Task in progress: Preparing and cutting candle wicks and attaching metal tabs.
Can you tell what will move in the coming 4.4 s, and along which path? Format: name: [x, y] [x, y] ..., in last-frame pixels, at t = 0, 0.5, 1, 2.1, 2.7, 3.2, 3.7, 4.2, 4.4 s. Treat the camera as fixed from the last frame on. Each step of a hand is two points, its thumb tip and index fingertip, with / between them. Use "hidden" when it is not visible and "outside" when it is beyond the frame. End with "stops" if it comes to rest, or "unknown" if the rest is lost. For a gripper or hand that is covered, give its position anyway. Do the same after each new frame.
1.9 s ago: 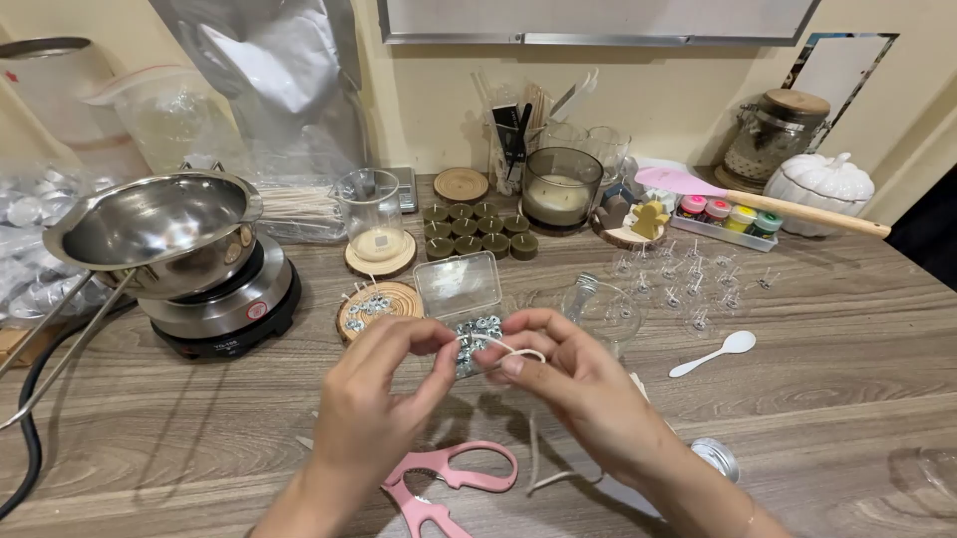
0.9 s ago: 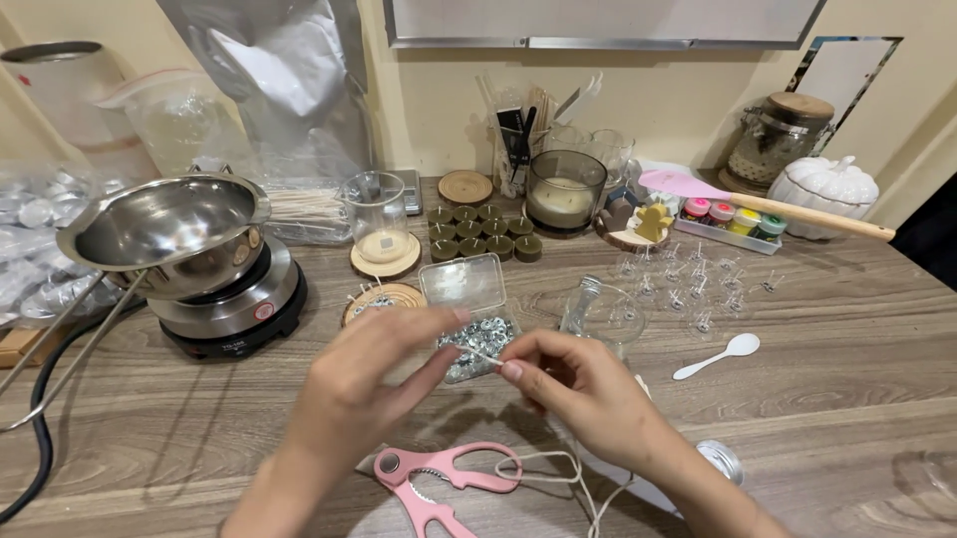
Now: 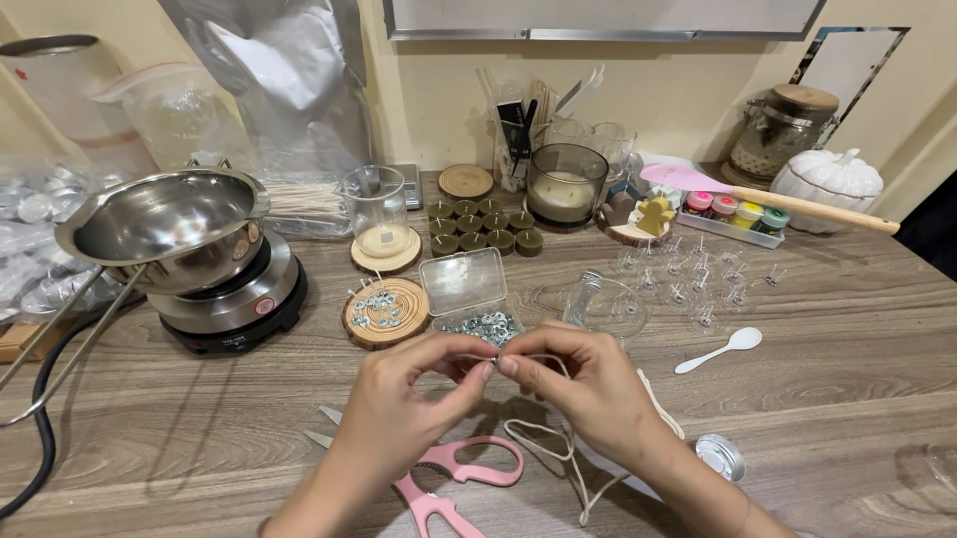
pink-handled scissors: [419, 472] [419, 472] [419, 472] [526, 450] [522, 445] [501, 489] [424, 479] [428, 492] [428, 492]
long white wick string: [559, 436] [565, 432] [588, 416] [592, 434] [594, 425] [625, 418] [625, 418] [625, 418] [648, 401]
metal wick tab with short wick: [493, 360] [481, 352] [480, 364] [484, 366] [485, 368] [371, 307] hidden hidden hidden
left hand: [484, 375]/[490, 351] [468, 372]/[465, 352] [471, 376]/[468, 357] [470, 380]/[472, 365] [471, 375]/[472, 363] [361, 310]/[356, 299] [394, 262]/[400, 245] [394, 292]/[392, 274] [398, 287]/[398, 254]
right hand: [509, 368]/[501, 365] [515, 355]/[511, 348] [471, 496]/[470, 452] [502, 467]/[495, 493] [499, 476]/[502, 456] [507, 534]/[525, 466] [464, 496]/[451, 458] [522, 446]/[530, 401] [540, 422]/[552, 384]

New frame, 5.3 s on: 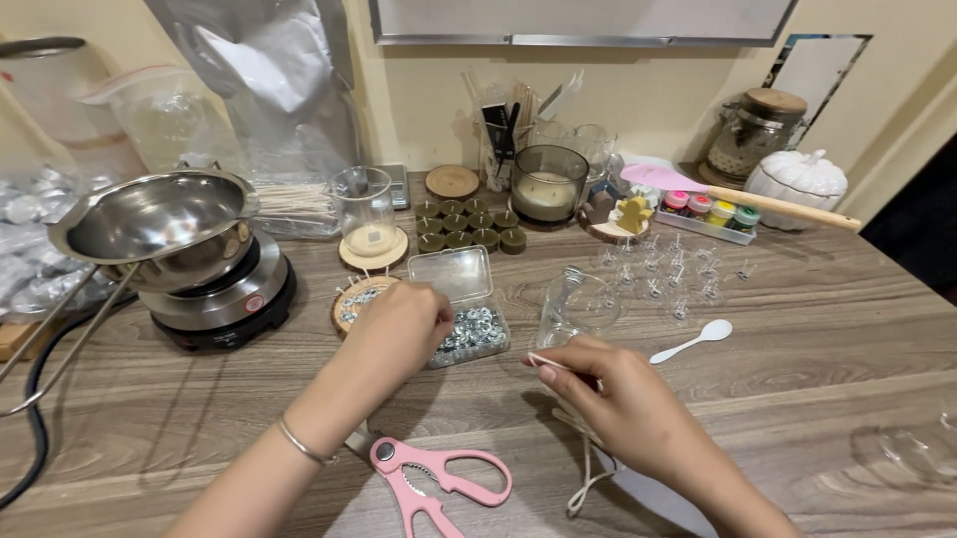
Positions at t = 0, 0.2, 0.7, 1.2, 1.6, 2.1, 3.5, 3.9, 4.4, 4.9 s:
long white wick string: [583, 441] [574, 420] [580, 417] [591, 421] [590, 420] [575, 470] [565, 395] [547, 404] [504, 386] [499, 391]
left hand: [447, 326]/[445, 321] [489, 325]/[485, 315] [542, 381]/[546, 379] [541, 404]/[555, 392] [536, 443]/[536, 441] [493, 370]/[496, 360] [471, 315]/[467, 306] [474, 325]/[473, 314] [467, 304]/[481, 303] [472, 318]/[485, 314]
right hand: [542, 378]/[536, 357] [563, 366]/[537, 352] [580, 344]/[546, 329] [599, 362]/[578, 327] [609, 380]/[600, 379] [530, 388]/[525, 368] [544, 324]/[541, 323] [520, 319]/[519, 321] [493, 316]/[495, 307] [500, 322]/[504, 311]

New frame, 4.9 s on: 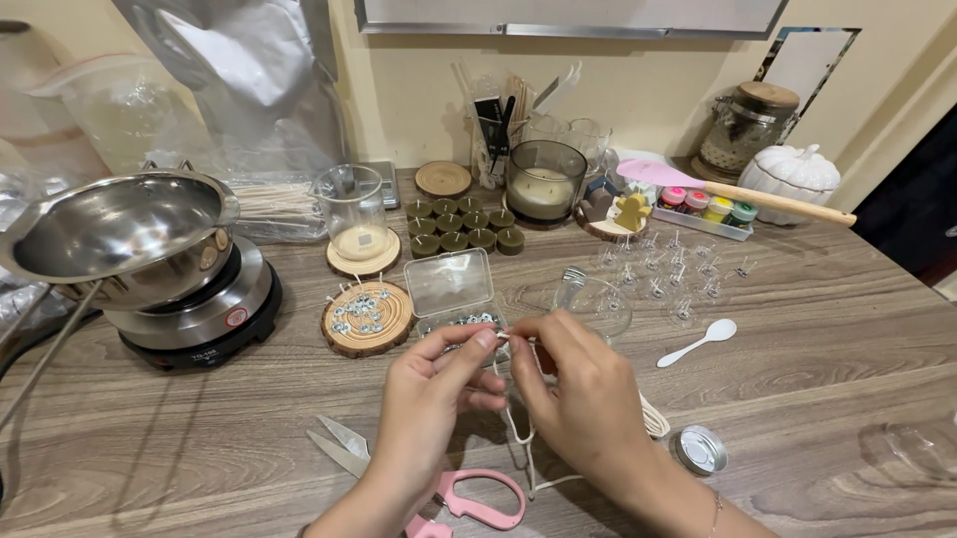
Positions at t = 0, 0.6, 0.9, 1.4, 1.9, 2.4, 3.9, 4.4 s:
long white wick string: [520, 430] [523, 425] [523, 424] [519, 430] [513, 432] [532, 422] [550, 422] [568, 418]
left hand: [483, 342]/[495, 334] [485, 342]/[499, 326] [487, 344]/[500, 327] [496, 353]/[503, 335] [492, 355]/[499, 332] [493, 355]/[499, 334] [500, 364]/[500, 350] [481, 351]/[478, 345]
right hand: [517, 348]/[521, 335] [516, 351]/[522, 334] [517, 350]/[518, 330] [515, 350]/[514, 340] [514, 357]/[504, 352] [519, 348]/[512, 345] [520, 353]/[515, 345] [473, 537]/[471, 500]

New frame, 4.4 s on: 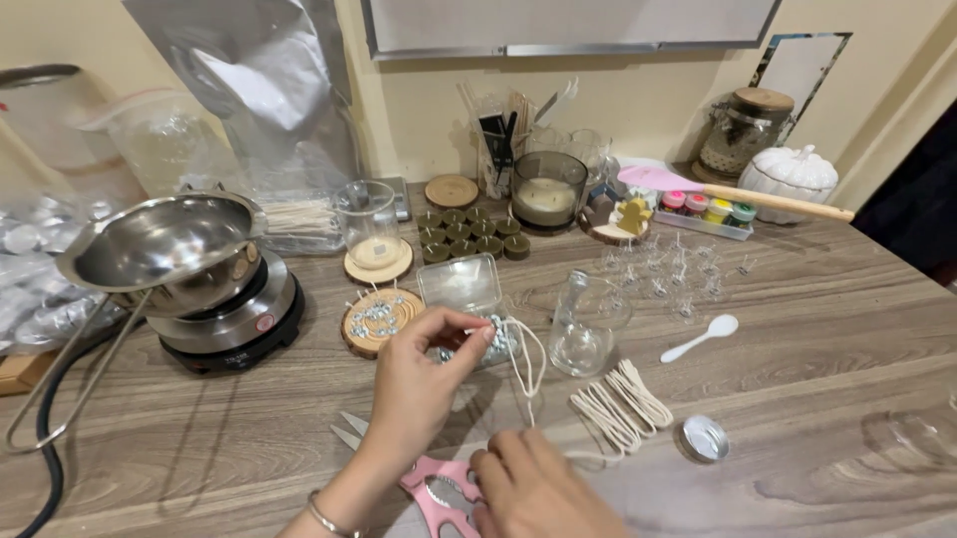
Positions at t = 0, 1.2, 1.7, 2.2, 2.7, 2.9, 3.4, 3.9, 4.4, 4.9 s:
pink-handled scissors: [437, 486] [559, 450] [539, 426] [528, 403] [528, 403] [533, 414] [525, 452] [476, 467] [471, 470] [419, 479]
long white wick string: [576, 407] [597, 411] [605, 412] [607, 411] [605, 411] [607, 408] [598, 407] stops
metal wick tab with short wick: [492, 324] [481, 315] [479, 309] [492, 325] [492, 325] [496, 330] [387, 289] hidden hidden hidden
left hand: [490, 336]/[487, 331] [476, 321]/[478, 316] [469, 316]/[472, 312] [488, 333]/[490, 328] [487, 336]/[489, 331] [488, 340]/[493, 335] [378, 290]/[373, 277] [401, 291]/[399, 276] [410, 307]/[399, 278] [386, 291]/[377, 265]
right hand: [488, 509]/[485, 474] [564, 482]/[544, 471] [527, 470]/[518, 469] [505, 433]/[498, 448] [507, 431]/[500, 444] [510, 440]/[506, 424] [528, 508]/[544, 438] [520, 483]/[508, 445] [496, 493]/[504, 448] [442, 515]/[456, 472]

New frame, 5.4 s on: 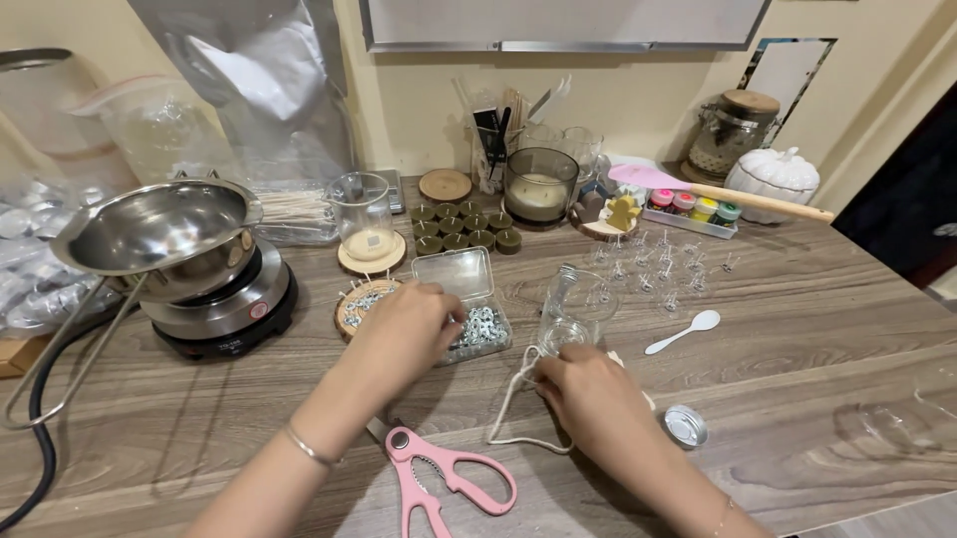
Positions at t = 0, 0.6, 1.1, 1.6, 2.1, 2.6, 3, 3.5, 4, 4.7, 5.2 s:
long white wick string: [526, 392] [552, 379] [515, 372] [534, 399] [514, 382] [531, 411] [526, 407] [517, 403] [511, 403] [525, 415] [516, 407]
metal wick tab: hidden hidden [454, 294] [449, 298] [459, 305] [464, 310] stops
metal wick tab: hidden hidden [452, 365] [483, 428] stops
left hand: [458, 326]/[456, 320] [465, 332]/[460, 323] [447, 302]/[452, 300] [433, 298]/[454, 300] [443, 307]/[463, 308] [447, 312]/[470, 313] [446, 313]/[469, 308] [454, 320]/[465, 307] stops
right hand: [541, 387]/[543, 375] [565, 339]/[561, 322] [503, 310]/[492, 299] [492, 309]/[496, 309] [479, 307]/[478, 302] [477, 311]/[479, 302] [476, 313]/[480, 300] [473, 315]/[474, 305] [476, 320]/[481, 299] [490, 321]/[487, 305] [485, 318]/[486, 305]

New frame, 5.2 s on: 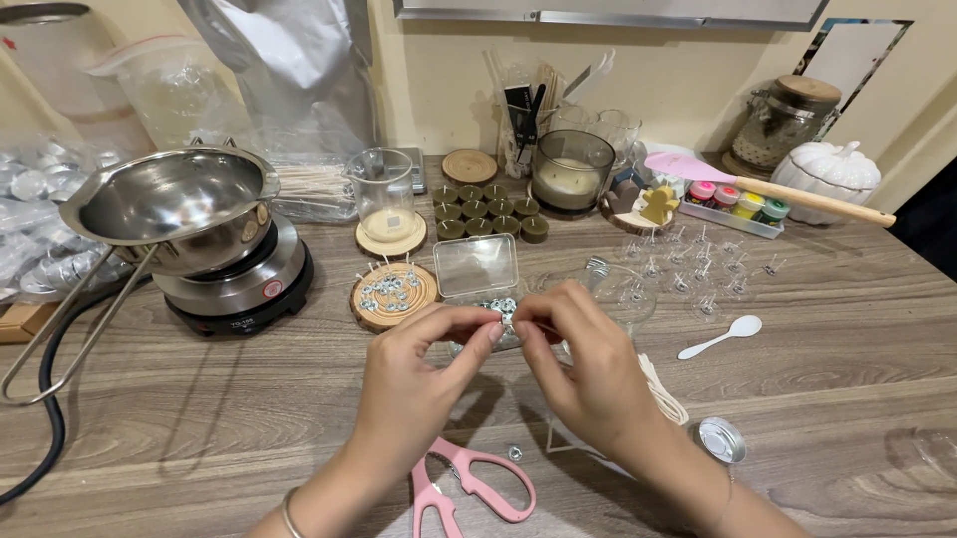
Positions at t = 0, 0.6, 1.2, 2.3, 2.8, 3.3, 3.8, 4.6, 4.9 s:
pink-handled scissors: [440, 465] [440, 465] [440, 465] [440, 465] [440, 465] [440, 465] [435, 479] [566, 453] [541, 418]
long white wick string: [549, 427] [547, 415] [547, 415] [560, 432] [559, 431] [614, 425] [619, 428] [622, 425] [635, 424]
metal wick tab: [505, 321] [505, 326] [511, 328] [504, 338] [496, 338] [503, 335] [491, 326] [469, 305] [510, 333]
left hand: [492, 336]/[492, 319] [496, 336]/[495, 318] [501, 343]/[497, 319] [493, 359]/[488, 336] [487, 355]/[487, 336] [493, 350]/[487, 332] [487, 335]/[489, 323] [463, 314]/[467, 308] [496, 341]/[496, 328]
right hand: [521, 330]/[523, 315] [517, 327]/[519, 322] [521, 332]/[520, 322] [516, 343]/[518, 330] [528, 336]/[524, 321] [502, 516]/[500, 471] [445, 534]/[470, 466] [589, 484]/[553, 481] [525, 439]/[514, 476]

